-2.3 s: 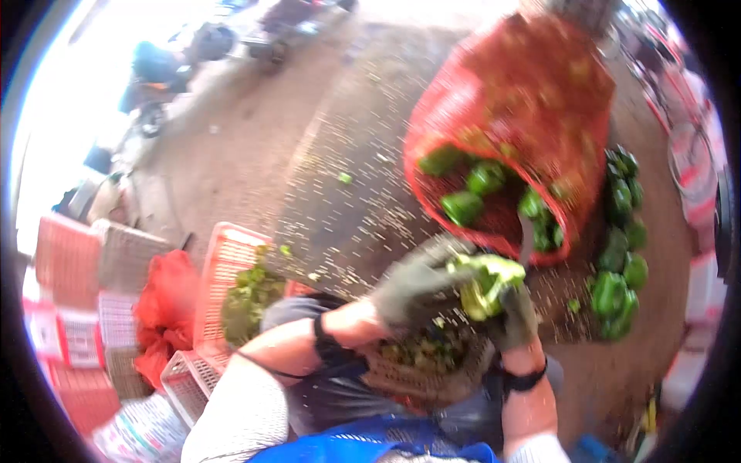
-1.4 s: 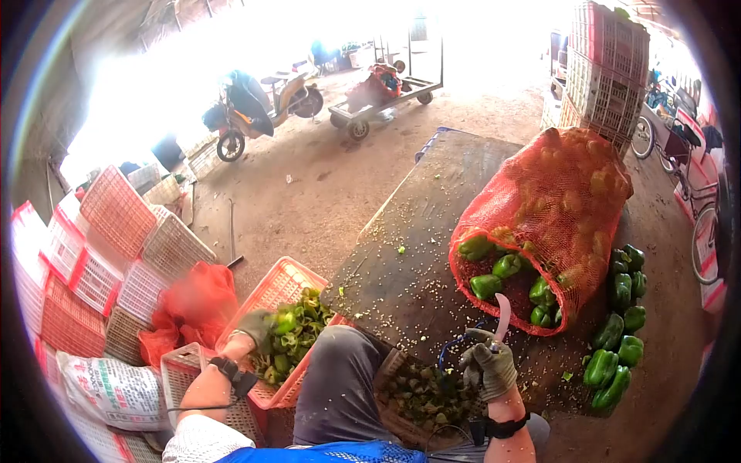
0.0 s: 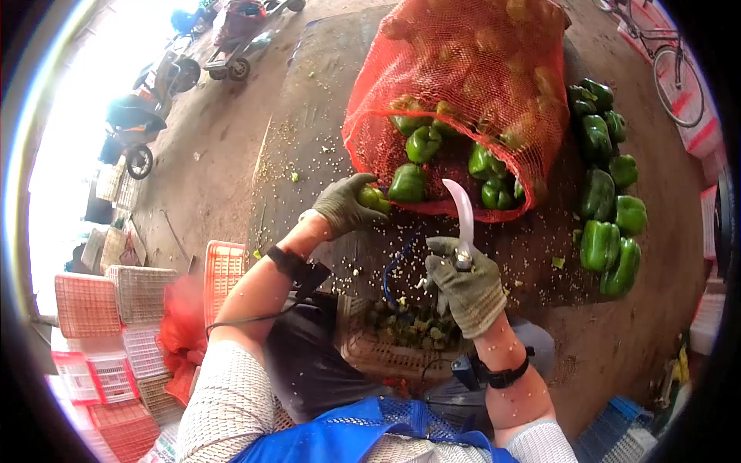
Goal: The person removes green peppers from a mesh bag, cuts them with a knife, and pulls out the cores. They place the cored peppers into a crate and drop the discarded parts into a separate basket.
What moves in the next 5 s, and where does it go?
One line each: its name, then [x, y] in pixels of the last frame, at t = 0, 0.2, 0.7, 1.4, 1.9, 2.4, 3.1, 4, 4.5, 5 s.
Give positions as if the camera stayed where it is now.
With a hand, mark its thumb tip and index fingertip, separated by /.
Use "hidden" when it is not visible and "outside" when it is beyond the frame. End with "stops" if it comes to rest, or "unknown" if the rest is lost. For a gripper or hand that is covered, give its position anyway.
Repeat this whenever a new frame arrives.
curved knife: [464, 226] [456, 225] [429, 236] [410, 248] [367, 265] [431, 232] [454, 226] [445, 232] [433, 228] [434, 212]
green bell pepper: [372, 199] [380, 217] [382, 235] [386, 217] [308, 163] [387, 244] [401, 256] [406, 252] [383, 249] [368, 229]
left hand: [383, 219]/[378, 185] [386, 231]/[380, 196] [379, 273]/[374, 205] [381, 219]/[370, 178] [267, 154]/[303, 138] [381, 256]/[386, 199] [400, 304]/[392, 212] [399, 223]/[409, 220] [341, 177]/[377, 194] [342, 188]/[368, 200]
right hand: [428, 259]/[430, 247] [424, 256]/[426, 243] [401, 270]/[406, 254] [385, 274]/[388, 265] [370, 280]/[372, 280] [388, 277]/[407, 234] [416, 285]/[419, 222] [409, 255]/[409, 240] [393, 272]/[399, 245] [400, 248]/[413, 222]

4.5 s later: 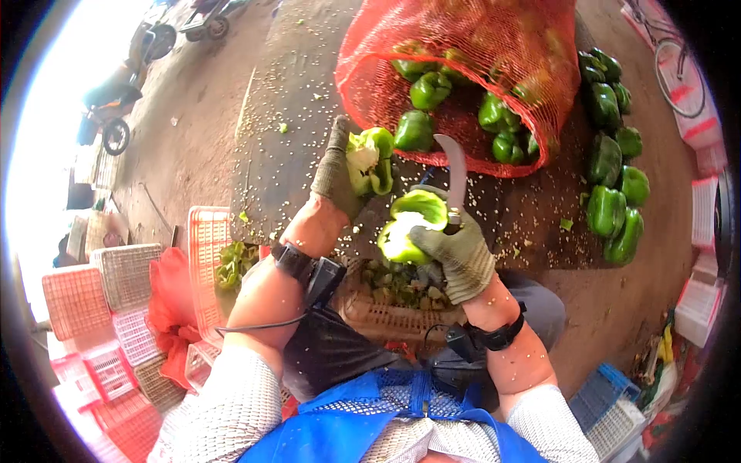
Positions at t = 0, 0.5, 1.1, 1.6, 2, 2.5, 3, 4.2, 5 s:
curved knife: [456, 179] [446, 163] [468, 166] [454, 206] [443, 236] [464, 215] [515, 168] [458, 181] [453, 193]
green bell pepper: [396, 203] [385, 180] [404, 188] [436, 206] [412, 220] [438, 201] [471, 201] [420, 208] [424, 218]
left hand: [342, 122]/[383, 142] [348, 132]/[376, 147] [362, 152]/[391, 152] [429, 175]/[432, 191] [421, 200]/[415, 218] [452, 209]/[463, 194] [450, 235]/[461, 189] [419, 249]/[414, 234] [450, 276]/[454, 263]
right hand: [413, 230]/[414, 198] [408, 202]/[422, 174] [421, 203]/[432, 171] [406, 245]/[447, 163] [408, 255]/[435, 183] [422, 238]/[468, 163] [482, 233]/[483, 162] [438, 236]/[439, 202] [445, 245]/[442, 222]

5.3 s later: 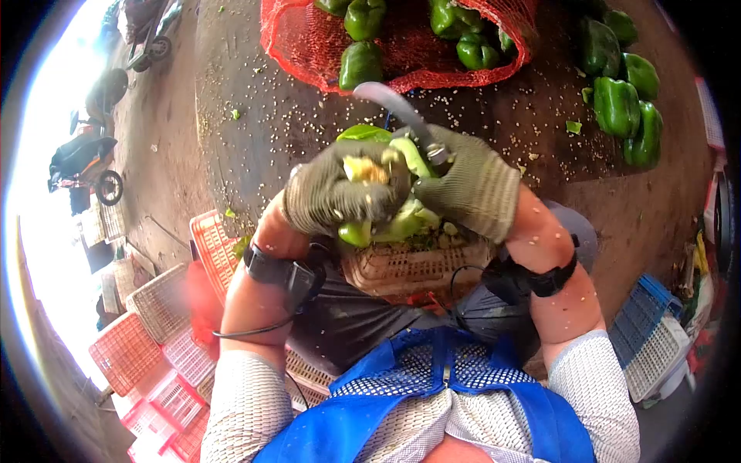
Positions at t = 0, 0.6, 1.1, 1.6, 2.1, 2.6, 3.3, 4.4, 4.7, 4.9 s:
curved knife: [411, 118] [450, 81] [458, 73] [471, 64] [482, 57] [500, 51] [444, 81] [403, 83] [444, 54] [439, 65]
green bell pepper: [391, 179] [397, 138] [397, 136] [356, 174] [356, 174] [381, 144] [324, 145] [366, 153] [399, 119] [392, 133]
left hand: [385, 197]/[405, 175] [331, 174]/[347, 113] [381, 231]/[379, 186] [218, 287]/[197, 273] [294, 217]/[291, 200] [399, 160]/[385, 139] [364, 158]/[360, 147] [375, 199]/[385, 194] [408, 242]/[391, 230] [390, 216]/[363, 178]
right hand: [406, 185]/[392, 151] [429, 143]/[422, 109] [433, 137]/[428, 109] [434, 131]/[409, 115] [445, 121]/[431, 105] [458, 109]/[445, 92] [416, 145]/[417, 105] [391, 152]/[371, 125] [446, 101]/[421, 110] [437, 112]/[407, 120]

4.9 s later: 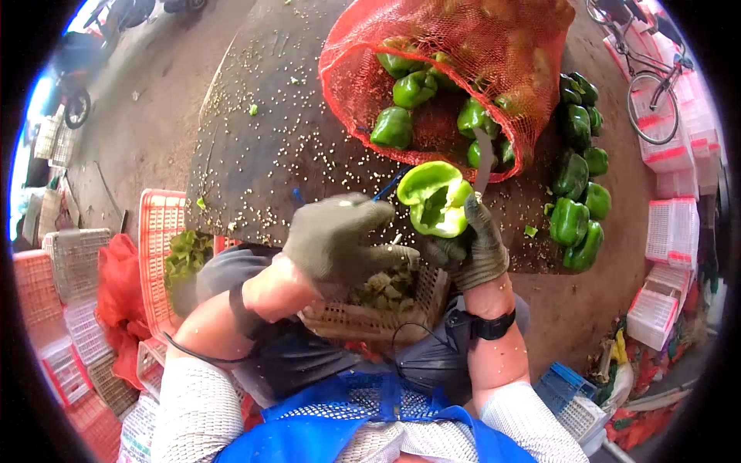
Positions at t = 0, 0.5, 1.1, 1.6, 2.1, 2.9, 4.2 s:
curved knife: [484, 166] [443, 214] [511, 184] [444, 191] [501, 177] [410, 198] [396, 206]
green bell pepper: [435, 199] [273, 218] hidden hidden hidden hidden hidden
green bell pepper: [399, 60] [399, 60] [399, 60] [412, 65] [437, 75] [396, 173] [379, 174]
left hand: [408, 261]/[394, 224] [262, 241]/[268, 219] [290, 163]/[294, 142] [443, 92]/[443, 80] [460, 56]/[456, 68] [419, 212]/[398, 144] [405, 209]/[374, 142]
right hand: [474, 198]/[438, 192] [443, 252]/[392, 228] [484, 224]/[460, 208] [434, 225]/[419, 209] [473, 217]/[461, 204] [400, 234]/[401, 205] [385, 237]/[377, 231]

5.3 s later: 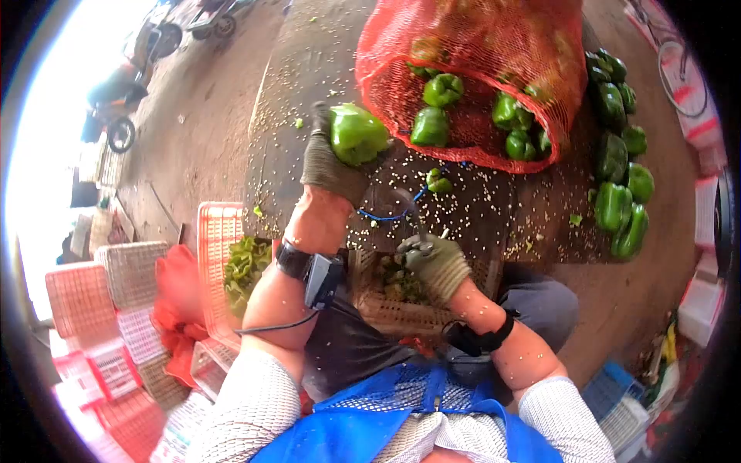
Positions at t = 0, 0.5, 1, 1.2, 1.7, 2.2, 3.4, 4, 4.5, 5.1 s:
curved knife: [416, 220] [477, 186] [497, 174] [481, 176] [522, 169] [523, 180] [455, 192] [490, 167] [466, 195] [492, 195]
green bell pepper: [358, 134] [445, 212] [466, 202] [445, 192] [445, 197] [462, 228] [448, 230] [411, 193] [455, 225] [469, 222]
left hand: [319, 107]/[361, 110] [428, 158]/[468, 181] [471, 201]/[458, 168] [397, 136]/[438, 152] [368, 130]/[425, 141] [261, 156]/[332, 151] [436, 283]/[455, 231] [426, 185]/[420, 181] [463, 264]/[469, 242] [485, 263]/[494, 232]
right hand: [412, 244]/[402, 242] [436, 242]/[463, 180] [449, 229]/[470, 172] [447, 213]/[462, 182] [467, 225]/[458, 184] [474, 240]/[454, 196] [430, 244]/[430, 212] [457, 210]/[467, 178] [438, 238]/[441, 200] [454, 245]/[458, 193]

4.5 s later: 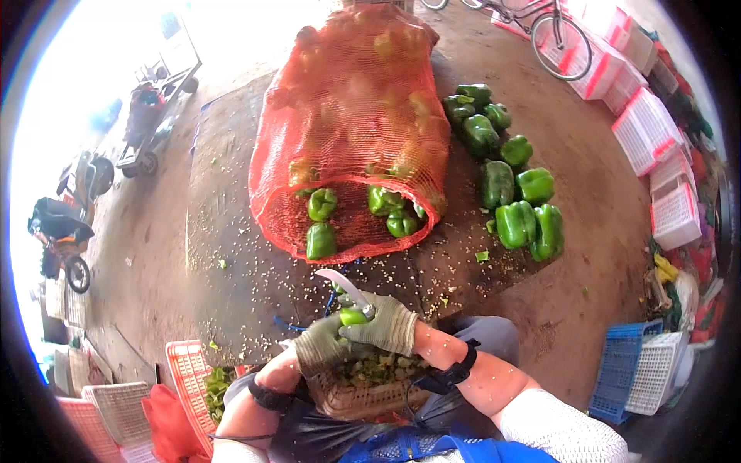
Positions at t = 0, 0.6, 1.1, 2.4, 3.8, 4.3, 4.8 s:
curved knife: [352, 291] [366, 286] [361, 292] [328, 318] [369, 275] [350, 310] [325, 316]
green bell pepper: [352, 317] [355, 313] [361, 342] [231, 388] hidden hidden hidden
green bell pepper: [303, 177] [303, 177] [303, 177] [303, 177] [267, 260] [312, 295] [284, 269]
left hand: [369, 345]/[372, 325] [375, 340]/[381, 312] [356, 364]/[376, 339] [252, 403]/[239, 394] [264, 247]/[261, 229] [334, 324]/[299, 264] [238, 266]/[284, 242]
right hand: [340, 333]/[336, 302] [351, 334]/[341, 294] [352, 340]/[337, 312] [316, 362]/[306, 337] [353, 316]/[350, 299] [330, 331]/[328, 318] [325, 337]/[326, 337]

